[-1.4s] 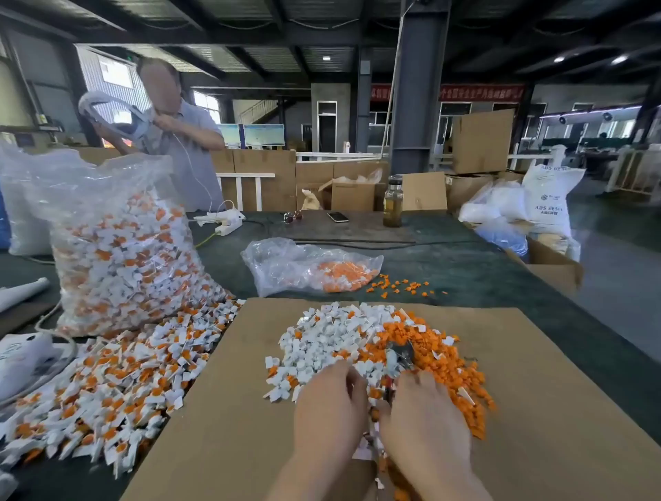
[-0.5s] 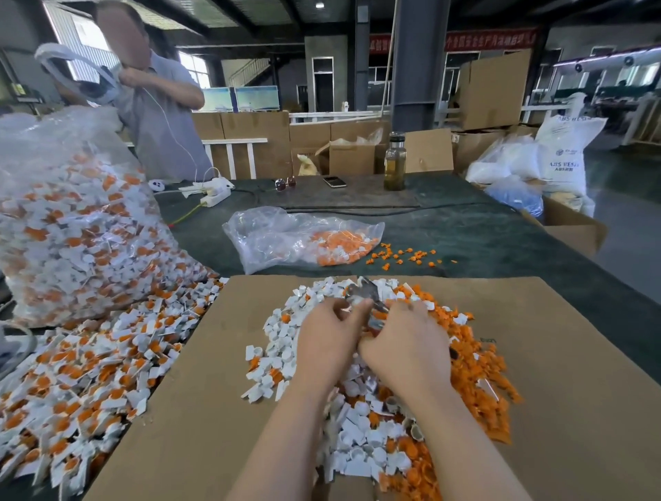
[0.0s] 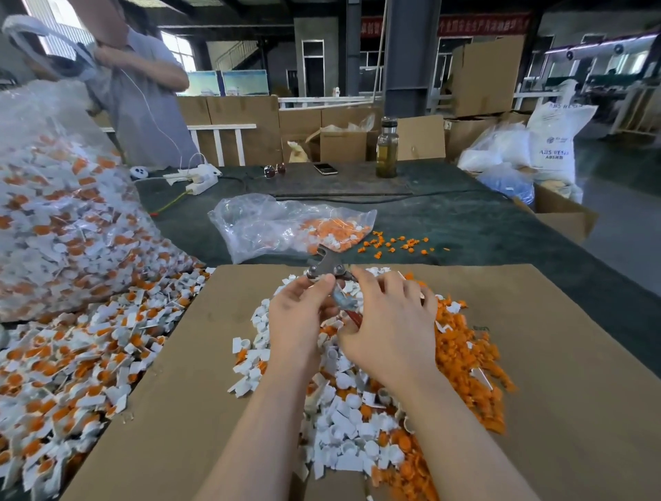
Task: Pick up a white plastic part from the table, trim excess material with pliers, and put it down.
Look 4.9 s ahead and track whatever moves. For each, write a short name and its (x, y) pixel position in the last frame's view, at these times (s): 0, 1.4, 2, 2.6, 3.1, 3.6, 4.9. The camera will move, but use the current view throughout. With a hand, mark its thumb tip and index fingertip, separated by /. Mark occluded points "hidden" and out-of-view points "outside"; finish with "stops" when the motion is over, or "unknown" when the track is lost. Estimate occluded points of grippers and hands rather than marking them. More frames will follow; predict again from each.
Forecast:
red-handled taped pliers: (341, 289) (371, 302) (378, 291) (385, 273) (396, 267) (388, 267) (376, 275)
white plastic part: hidden hidden (336, 316) (333, 309) (338, 309) (351, 308) (366, 308)
left hand: (331, 280)/(328, 283) (354, 317)/(352, 309) (353, 309)/(349, 298) (345, 299)/(357, 288) (349, 302)/(364, 299) (369, 305)/(372, 295) (366, 308)/(374, 294)
right hand: (339, 322)/(357, 264) (390, 324)/(397, 307) (387, 312)/(395, 292) (376, 298)/(385, 296) (373, 295)/(383, 292) (366, 295)/(372, 301) (371, 306)/(380, 294)

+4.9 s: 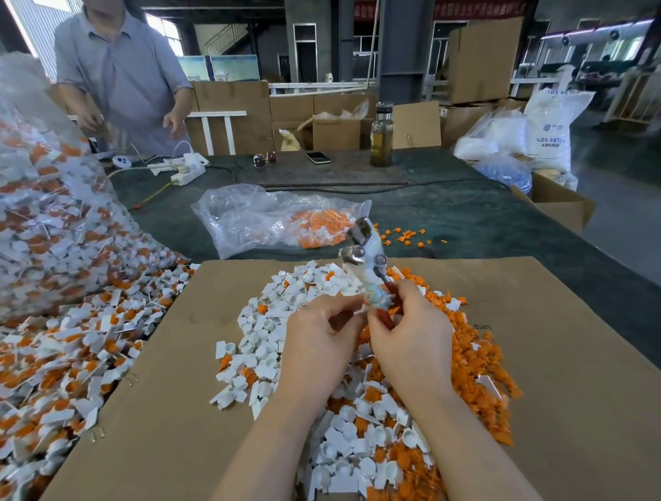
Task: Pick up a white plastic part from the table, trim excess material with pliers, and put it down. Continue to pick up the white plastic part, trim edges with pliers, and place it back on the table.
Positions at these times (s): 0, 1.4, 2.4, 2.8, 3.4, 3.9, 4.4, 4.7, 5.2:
red-handled taped pliers: (372, 274) (380, 268) (369, 280) (355, 297) (347, 305) (345, 304) (365, 299) (380, 292) (375, 306)
white plastic part: (360, 309) (354, 295) (322, 286) (307, 280) (305, 278) (299, 273) (174, 312) hidden hidden
orange plastic cap: hidden (363, 294) (333, 283) (318, 279) (314, 278) (308, 274) hidden hidden hidden
left hand: (361, 310)/(369, 294) (357, 298)/(357, 290) (328, 285)/(326, 283) (312, 280)/(312, 278) (309, 279)/(309, 277) (303, 279)/(301, 276) (175, 316)/(178, 312) (194, 297)/(186, 295) (328, 321)/(324, 309)
right hand: (366, 307)/(376, 293) (362, 297)/(373, 300) (359, 314)/(357, 310) (358, 337)/(355, 325) (360, 339)/(347, 338) (358, 335)/(349, 327) (381, 318)/(376, 283) (393, 312)/(395, 310) (393, 324)/(399, 326)

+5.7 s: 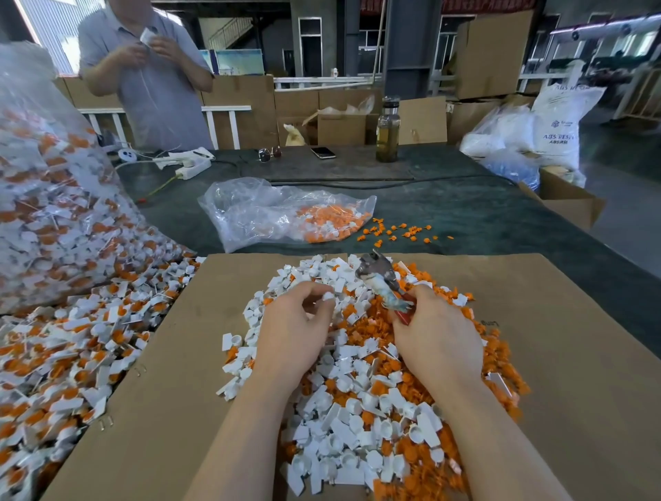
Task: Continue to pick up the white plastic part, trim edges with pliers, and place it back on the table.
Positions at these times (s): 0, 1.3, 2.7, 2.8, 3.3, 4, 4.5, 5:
red-handled taped pliers: (384, 287) (386, 264) (383, 267) (383, 267) (386, 264) (383, 266) (369, 291) (362, 298)
white plastic part: (327, 297) (347, 293) (366, 291) (366, 291) (359, 288) (354, 287) (318, 273) (317, 273)
orange plastic cap: hidden (368, 293) (374, 291) (373, 291) (369, 288) (364, 287) (329, 271) (327, 272)
left hand: (328, 296)/(335, 289) (360, 296)/(354, 280) (369, 296)/(372, 285) (368, 298)/(373, 286) (366, 295)/(364, 285) (361, 288)/(358, 287) (324, 275)/(322, 273) (326, 276)/(324, 273)
right hand: (390, 306)/(406, 294) (370, 294)/(374, 279) (374, 292)/(383, 280) (373, 291)/(383, 281) (373, 292)/(373, 289) (372, 292)/(368, 287) (366, 324)/(368, 310) (362, 333)/(359, 307)

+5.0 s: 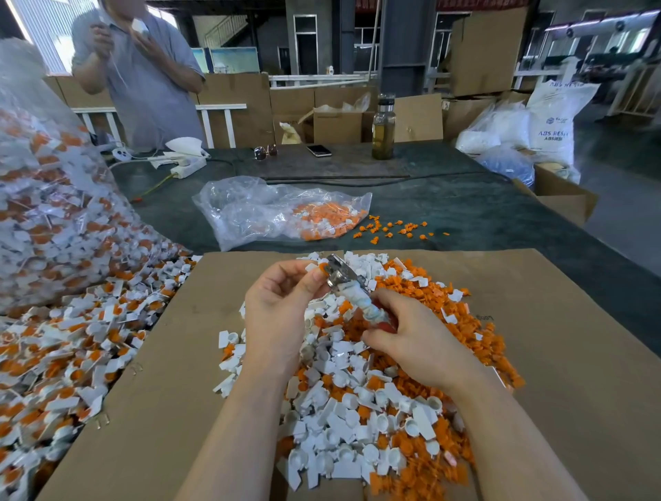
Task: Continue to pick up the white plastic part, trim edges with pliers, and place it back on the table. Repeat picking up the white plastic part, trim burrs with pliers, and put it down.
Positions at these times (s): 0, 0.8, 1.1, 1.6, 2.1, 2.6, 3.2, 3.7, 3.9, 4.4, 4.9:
red-handled taped pliers: (357, 293) (354, 297) (370, 290) (391, 287) (380, 298) (380, 297) (374, 283) (379, 273) (380, 269) (379, 267) (387, 264)
white plastic part: (312, 269) (310, 271) (226, 265) (177, 299) hidden hidden hidden hidden hidden hidden hidden
orange plastic cap: (322, 268) (319, 270) (219, 265) hidden hidden hidden hidden hidden hidden hidden hidden
white plastic part: hidden hidden hidden hidden hidden (300, 307) (319, 298) (343, 296) (348, 295) (351, 291) (361, 290)
left hand: (321, 272)/(319, 269) (321, 275)/(318, 271) (227, 267)/(230, 265) (189, 299)/(190, 291) (288, 306)/(271, 296) (299, 304)/(307, 296) (348, 291)/(341, 278) (357, 296)/(351, 289) (362, 294)/(354, 287) (359, 294)/(354, 284) (370, 288)/(366, 281)
right hand: (358, 328)/(355, 302) (366, 326)/(356, 317) (377, 316)/(377, 314) (403, 309)/(409, 308) (394, 320)/(406, 299) (395, 318)/(403, 302) (372, 301)/(389, 293) (361, 295)/(378, 290) (361, 292)/(377, 296) (369, 296)/(370, 283) (373, 292)/(381, 286)

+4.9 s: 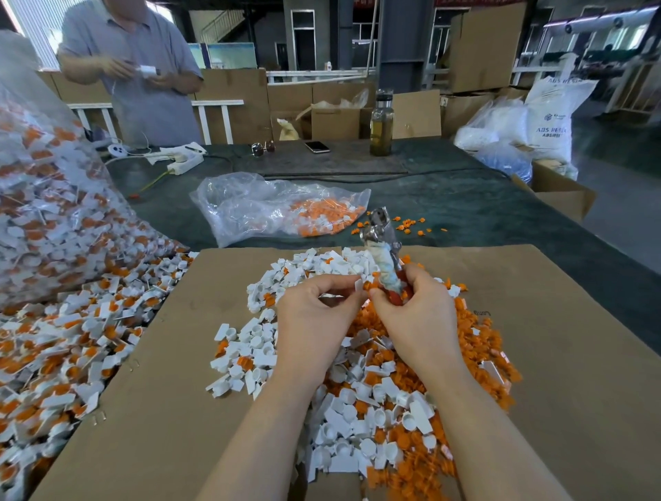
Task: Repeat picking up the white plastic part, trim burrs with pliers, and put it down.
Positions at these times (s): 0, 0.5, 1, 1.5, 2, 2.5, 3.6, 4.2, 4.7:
red-handled taped pliers: (385, 259) (380, 259) (377, 259) (375, 266) (377, 260) (363, 279) (349, 292) (380, 282) (380, 287)
white plastic part: (358, 285) (359, 284) (346, 281) (337, 276) (350, 281) (320, 268) (310, 266) (201, 286) hidden
orange plastic cap: (368, 286) (368, 286) (357, 280) (349, 275) (359, 281) (332, 268) (319, 267) (195, 284) hidden
left hand: (368, 283)/(364, 277) (366, 288)/(365, 277) (356, 280)/(349, 276) (346, 278)/(342, 272) (360, 281)/(352, 277) (329, 269)/(325, 264) (319, 266)/(317, 260) (208, 291)/(208, 285) (267, 274)/(261, 265)
right hand: (371, 287)/(379, 281) (369, 289)/(373, 279) (367, 288)/(368, 276) (364, 289)/(364, 289) (361, 281)/(369, 290) (354, 308)/(359, 302) (358, 323)/(353, 325) (387, 304)/(390, 298) (388, 307)/(399, 303)

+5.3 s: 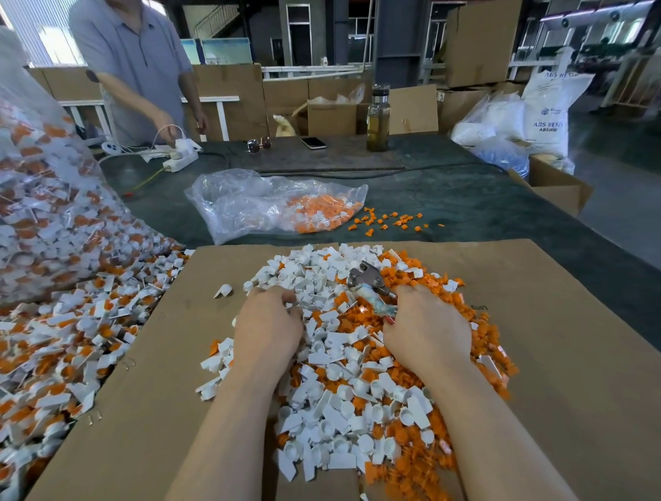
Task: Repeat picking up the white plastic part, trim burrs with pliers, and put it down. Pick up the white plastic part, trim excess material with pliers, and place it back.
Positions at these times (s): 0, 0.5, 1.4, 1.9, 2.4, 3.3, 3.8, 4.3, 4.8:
red-handled taped pliers: (373, 293) (380, 278) (372, 266) (385, 256) (393, 251) (399, 246) (396, 245) (395, 246) (390, 248)
white plastic part: hidden hidden hidden (310, 301) (320, 296) (340, 277) (333, 271) (339, 274) (351, 272)
orange plastic cap: hidden hidden (363, 289) (368, 289) (376, 277) (371, 275) (368, 273) stops
left hand: (292, 305)/(293, 293) (307, 301)/(312, 299) (357, 290)/(364, 288) (335, 302)/(316, 289) (344, 292)/(334, 281) (356, 285)/(351, 264) (346, 269)/(343, 267) (345, 272)/(343, 255) (359, 282)/(352, 275)
right hand: (383, 312)/(392, 294) (383, 298)/(394, 283) (362, 292)/(368, 285) (369, 282)/(379, 273) (375, 274)/(380, 271) (372, 269)/(375, 267) (371, 269)/(374, 266) (368, 269)/(372, 264) (364, 272)/(373, 267)

